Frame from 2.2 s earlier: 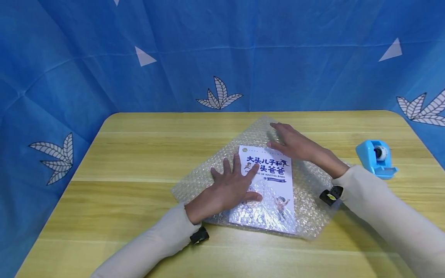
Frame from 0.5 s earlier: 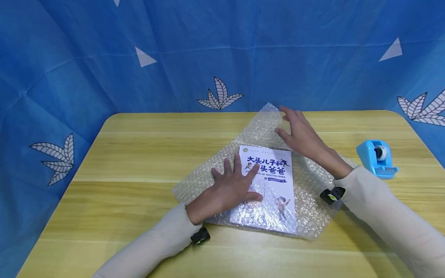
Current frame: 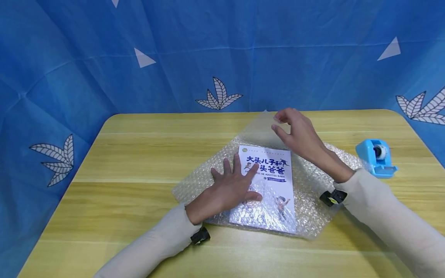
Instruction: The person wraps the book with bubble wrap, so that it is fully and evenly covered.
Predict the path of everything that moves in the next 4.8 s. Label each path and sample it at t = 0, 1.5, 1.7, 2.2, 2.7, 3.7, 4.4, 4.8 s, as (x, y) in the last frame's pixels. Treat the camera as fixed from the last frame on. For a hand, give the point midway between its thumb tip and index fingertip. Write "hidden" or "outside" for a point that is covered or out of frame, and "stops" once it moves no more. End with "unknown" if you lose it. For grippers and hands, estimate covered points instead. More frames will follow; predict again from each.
clear bubble wrap sheet: (268, 179) (266, 188) stops
right hand: (275, 123) (269, 176) (267, 179) (268, 177) (268, 178) (267, 186) (268, 188) (269, 184)

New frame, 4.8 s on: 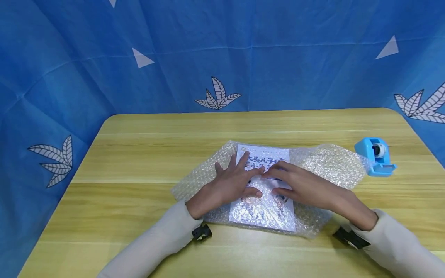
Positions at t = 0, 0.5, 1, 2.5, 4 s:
right hand: (268, 184) (270, 188) (273, 187) (296, 180) (351, 161)

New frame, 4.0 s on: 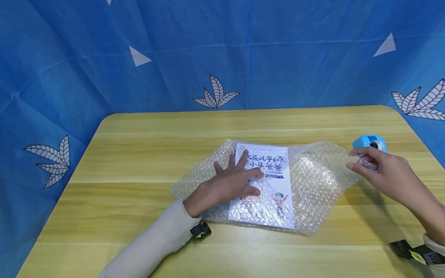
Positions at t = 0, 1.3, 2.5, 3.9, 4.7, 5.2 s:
right hand: (349, 158) (355, 162) (351, 156) (336, 143) (334, 145) (332, 146)

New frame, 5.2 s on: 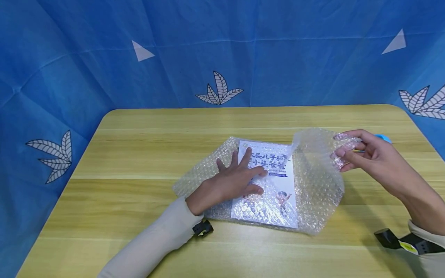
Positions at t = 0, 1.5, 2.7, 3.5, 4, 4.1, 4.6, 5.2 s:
right hand: (338, 145) (293, 133) (267, 165) (265, 169) (265, 169) (265, 169) (264, 169) (262, 170)

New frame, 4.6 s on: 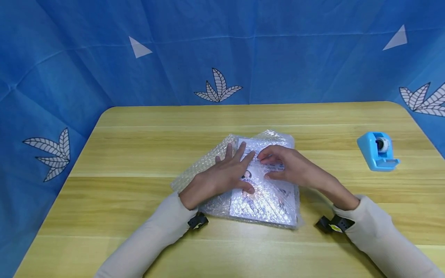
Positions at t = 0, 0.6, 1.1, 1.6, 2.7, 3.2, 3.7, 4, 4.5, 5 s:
left hand: (256, 170) (256, 170) (255, 170) (255, 170) (254, 172) (249, 174) (188, 172) (180, 174) (185, 172) (247, 171)
right hand: (263, 167) (261, 168) (260, 168) (262, 163) (262, 169) (257, 175) stops

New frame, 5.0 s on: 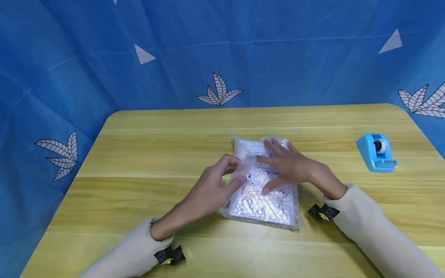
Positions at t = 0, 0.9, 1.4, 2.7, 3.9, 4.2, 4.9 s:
clear bubble wrap sheet: (260, 182) (265, 176) (268, 176) (269, 180) stops
left hand: (245, 171) (270, 187) (268, 199) (266, 200) (268, 201) (269, 201) unknown
right hand: (258, 174) (258, 152) (255, 152) (264, 168) unknown

